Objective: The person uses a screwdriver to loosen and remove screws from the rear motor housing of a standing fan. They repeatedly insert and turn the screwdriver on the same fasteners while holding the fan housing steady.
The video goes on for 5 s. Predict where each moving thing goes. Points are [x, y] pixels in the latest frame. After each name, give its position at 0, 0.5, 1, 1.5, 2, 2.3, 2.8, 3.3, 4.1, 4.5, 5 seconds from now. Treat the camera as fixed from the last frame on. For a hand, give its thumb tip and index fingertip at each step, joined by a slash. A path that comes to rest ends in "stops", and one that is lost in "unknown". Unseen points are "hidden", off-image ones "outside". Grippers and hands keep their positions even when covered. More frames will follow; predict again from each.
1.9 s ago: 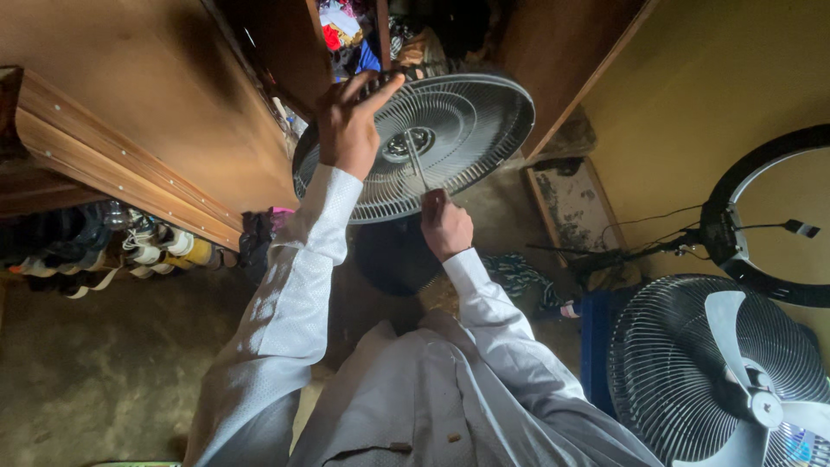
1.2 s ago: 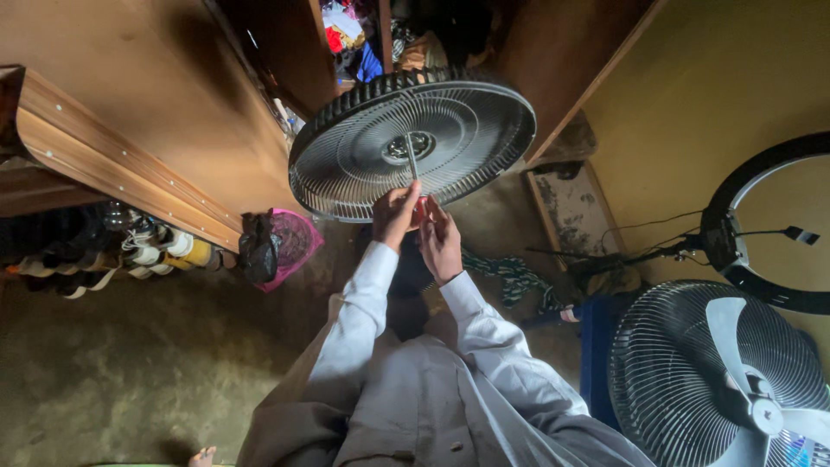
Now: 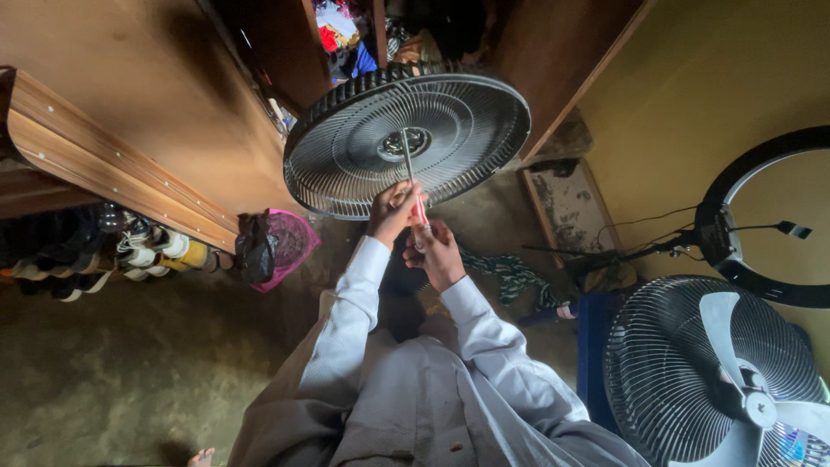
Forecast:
red-handled screwdriver: [419, 205] [420, 208] [429, 209] [432, 226] [429, 231] [429, 232] [427, 232] [427, 232] [426, 228] [423, 218] [419, 205]
black rear fan grille: [405, 144] [405, 144] [405, 144] [417, 161] [416, 170] [416, 172] [414, 171] [414, 170] [415, 167] [410, 161] [411, 151]
left hand: [416, 192]/[418, 188] [416, 202]/[414, 195] [421, 201]/[421, 195] [418, 185]/[408, 174] [416, 181]/[410, 171] [410, 176]/[409, 167] [411, 174]/[411, 166] [409, 173]/[408, 166] [411, 170]/[411, 164] [403, 172]/[404, 165] [404, 163]/[411, 166]
right hand: [417, 222]/[414, 223] [428, 226]/[421, 222] [424, 225]/[422, 222] [428, 240]/[427, 238] [431, 242]/[426, 241] [428, 245]/[425, 244] [428, 243]/[425, 242] [427, 243]/[423, 238] [428, 238]/[421, 237] [436, 228]/[422, 226] [431, 217]/[417, 217]

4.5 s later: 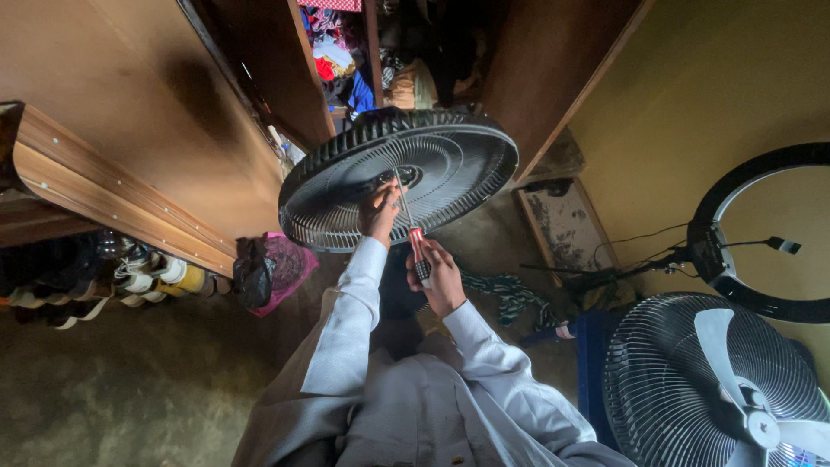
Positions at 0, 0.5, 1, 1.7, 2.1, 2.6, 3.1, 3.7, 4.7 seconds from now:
red-handled screwdriver: [415, 233] [411, 221] [408, 219] [411, 222] [400, 223] [412, 218] stops
left hand: [394, 189]/[396, 183] [395, 180]/[402, 183] [397, 180]/[402, 188] [401, 182]/[400, 189] [408, 183]/[409, 186] [390, 176]/[404, 177] [407, 178]/[405, 187] [402, 172]/[411, 180] [411, 176]/[411, 188]
right hand: [428, 244]/[414, 242] [422, 233]/[409, 233] [416, 230]/[398, 233] [412, 222]/[409, 235] [422, 234]/[408, 238] [415, 229]/[416, 228] [416, 228]/[414, 217] [416, 228]/[418, 230] [419, 226]/[418, 223]

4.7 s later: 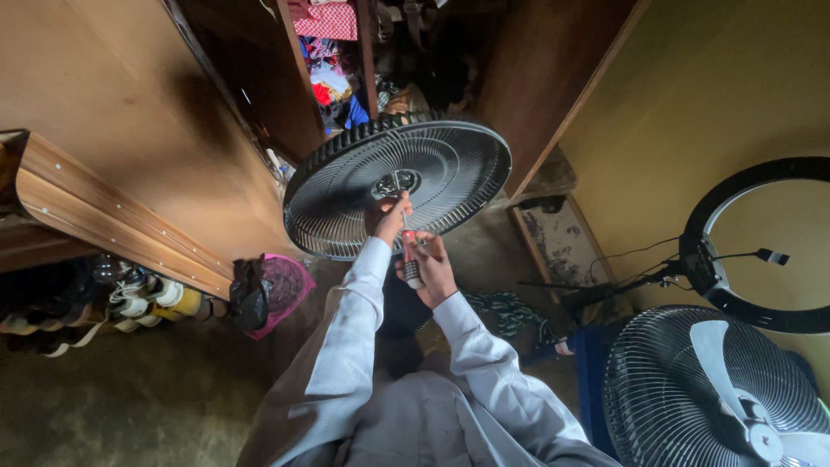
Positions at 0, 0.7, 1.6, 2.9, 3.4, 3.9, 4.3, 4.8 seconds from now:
red-handled screwdriver: [407, 236] [402, 236] [406, 241] [414, 265] [446, 306] [494, 344] [579, 407] outside
black rear fan grille: [397, 185] [397, 185] [394, 193] [390, 194] [395, 217] stops
black standing fan motor housing: hidden hidden [381, 131] [378, 130] [395, 174] stops
small metal screw: hidden hidden hidden hidden hidden [489, 262] [612, 328] [770, 455]
left hand: [406, 193]/[407, 205] [396, 195]/[408, 201] [397, 202]/[402, 211] [350, 174]/[343, 136] [410, 261]/[404, 243] [490, 288]/[494, 278] [602, 351]/[605, 346] [717, 453]/[721, 446]
right hand: [414, 239]/[413, 236] [412, 245]/[397, 245] [407, 246]/[411, 243] [413, 274]/[416, 265] [446, 320]/[446, 305] [492, 361]/[497, 341] [614, 400]/[614, 376] [776, 466]/[764, 448]

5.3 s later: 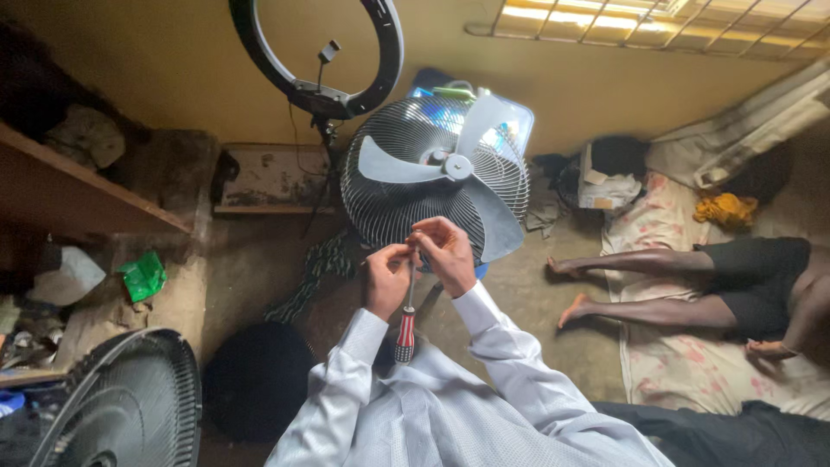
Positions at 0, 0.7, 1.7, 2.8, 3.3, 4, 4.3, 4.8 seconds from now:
red-handled screwdriver: [409, 314] [423, 288] [451, 234] [318, 284] [187, 440] [95, 354] [116, 332] [94, 349]
left hand: [413, 257]/[416, 250] [422, 231]/[423, 229] [453, 180]/[453, 180] [281, 254]/[285, 248] [155, 448]/[164, 435] outside outside outside
right hand: [416, 234]/[414, 228] [479, 170]/[476, 166] [493, 156]/[491, 144] [317, 285]/[302, 286] [191, 442]/[187, 448] [85, 349]/[75, 341] [114, 356]/[99, 329] [77, 364]/[87, 354]

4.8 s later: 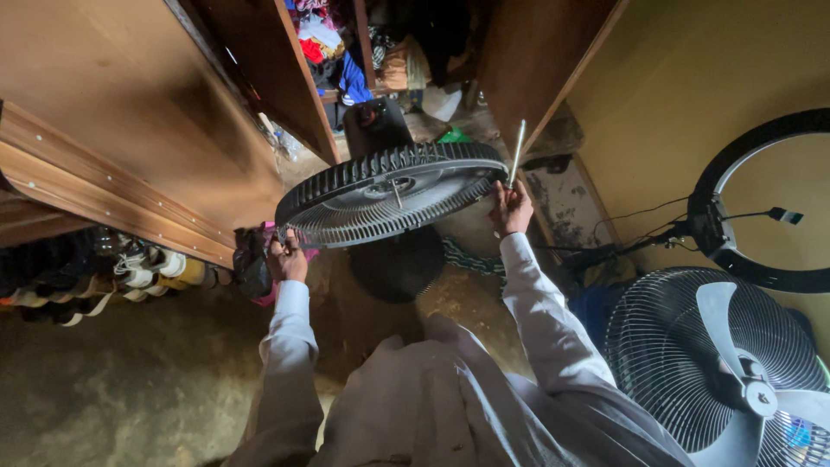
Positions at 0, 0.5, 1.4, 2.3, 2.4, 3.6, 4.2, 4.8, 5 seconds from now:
red-handled screwdriver: [510, 189] [529, 203] [702, 302] outside outside outside outside outside outside
black rear fan grille: [390, 191] [393, 195] [498, 230] [643, 319] [655, 329] [825, 431] [790, 426] [784, 432] [779, 431]
left hand: [290, 226]/[285, 231] [274, 233]/[276, 253] [358, 238]/[357, 213] [532, 281]/[549, 256] [548, 276]/[565, 259] [800, 366]/[791, 332] [796, 373]/[778, 342] [814, 378]/[793, 347] [814, 379]/[791, 346]
right hand: [496, 184]/[502, 184] [517, 190]/[522, 202] [674, 301]/[687, 290] outside outside outside outside outside outside

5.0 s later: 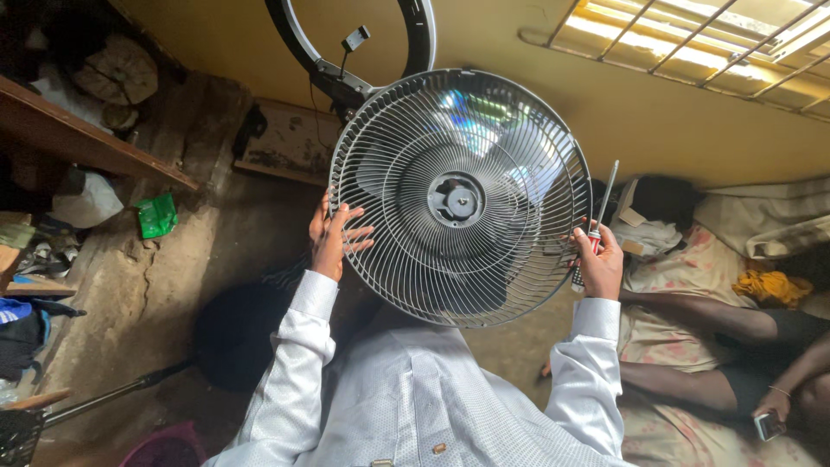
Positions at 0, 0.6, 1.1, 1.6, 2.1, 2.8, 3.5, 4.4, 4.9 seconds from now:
red-handled screwdriver: [594, 236] [604, 227] [380, 300] [166, 436] outside outside outside outside outside
black standing fan motor housing: [16, 438] [16, 438] [16, 438] [16, 438] [16, 438] [16, 438] outside outside outside
left hand: [343, 204]/[332, 190] [341, 208]/[323, 194] [289, 278]/[273, 253] [136, 465]/[145, 435] outside outside outside outside outside
right hand: [577, 230]/[583, 221] [581, 222]/[604, 209] [372, 311]/[363, 278] [162, 449]/[153, 427] outside outside outside outside outside

